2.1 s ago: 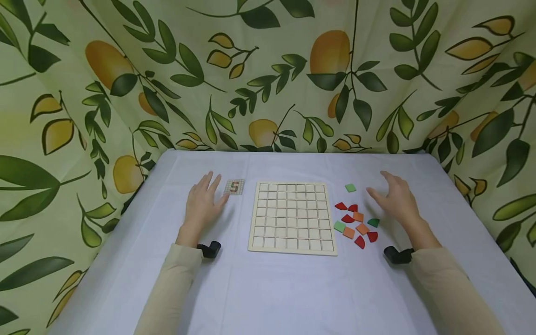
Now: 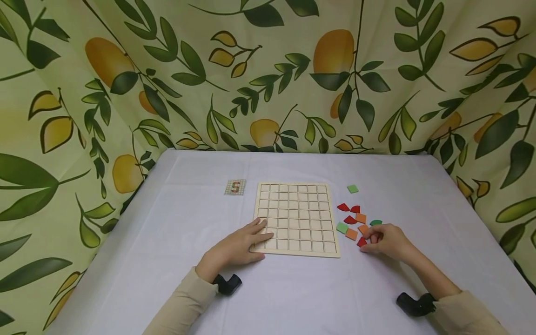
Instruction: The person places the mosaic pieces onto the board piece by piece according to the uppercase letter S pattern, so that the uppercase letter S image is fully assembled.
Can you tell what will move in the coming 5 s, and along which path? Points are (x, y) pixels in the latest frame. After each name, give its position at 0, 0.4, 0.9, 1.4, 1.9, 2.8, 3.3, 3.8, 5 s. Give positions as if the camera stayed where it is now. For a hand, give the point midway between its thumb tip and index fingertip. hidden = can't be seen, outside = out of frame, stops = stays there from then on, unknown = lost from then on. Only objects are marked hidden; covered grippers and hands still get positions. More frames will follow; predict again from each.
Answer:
red quarter-circle tile: (362, 242) (360, 242) (364, 238) (359, 230) (348, 221) (334, 208) (324, 201) (315, 197) (305, 195)
right hand: (367, 248) (365, 247) (368, 244) (363, 235) (351, 225) (338, 211) (328, 205) (319, 200) (307, 199)

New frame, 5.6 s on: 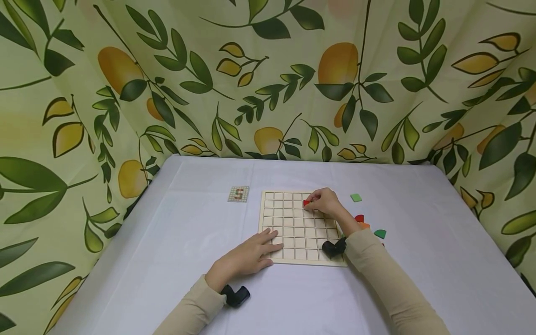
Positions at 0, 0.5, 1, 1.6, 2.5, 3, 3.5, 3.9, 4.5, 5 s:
right hand: (309, 207) (309, 207) (312, 203) (324, 202) (338, 211) (344, 220) (352, 231) (358, 238) (363, 246) (363, 248)

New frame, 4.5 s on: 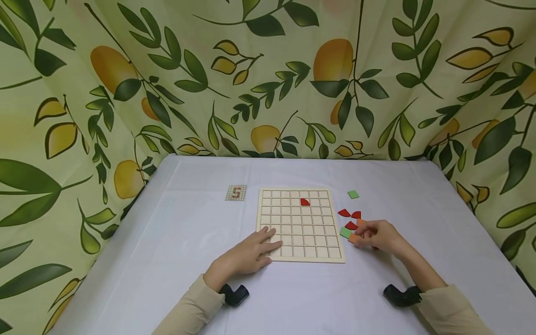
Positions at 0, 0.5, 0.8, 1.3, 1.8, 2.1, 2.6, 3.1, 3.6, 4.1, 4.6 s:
orange square tile: (353, 239) (354, 240) (356, 241) (356, 241) (355, 238) (352, 235) (345, 231) (338, 228) (335, 224) (328, 220) (322, 214)
right hand: (360, 243) (360, 245) (363, 245) (363, 246) (362, 242) (360, 239) (352, 235) (346, 232) (342, 229) (336, 223) (329, 217)

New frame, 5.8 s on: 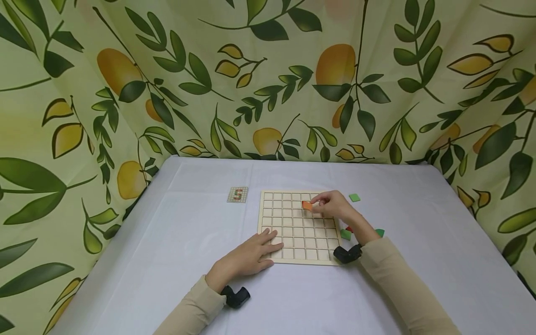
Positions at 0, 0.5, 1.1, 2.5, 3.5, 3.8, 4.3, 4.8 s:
orange square tile: (307, 206) (303, 201) (300, 202) stops
right hand: (314, 208) (309, 204) (305, 203) (303, 205) (310, 203) (315, 203) (327, 203) (339, 207)

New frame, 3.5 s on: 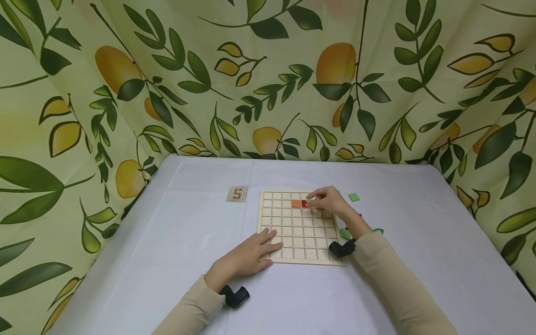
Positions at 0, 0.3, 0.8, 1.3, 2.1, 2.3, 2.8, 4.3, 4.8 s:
right hand: (310, 203) (314, 203) (327, 203) (338, 206) (354, 212) (358, 213) (362, 217) stops

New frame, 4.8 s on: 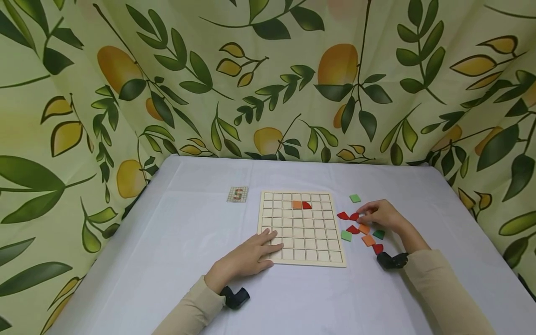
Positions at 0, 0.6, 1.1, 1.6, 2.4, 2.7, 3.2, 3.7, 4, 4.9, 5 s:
red quarter-circle tile: (354, 217) (352, 215) (345, 214) (338, 212) (326, 209) (319, 208) (313, 207) (305, 206) (300, 204) (291, 203) (290, 204)
right hand: (362, 218) (360, 217) (352, 216) (345, 214) (332, 210) (327, 209) (319, 208) (311, 207) (306, 206) (296, 205) (295, 205)

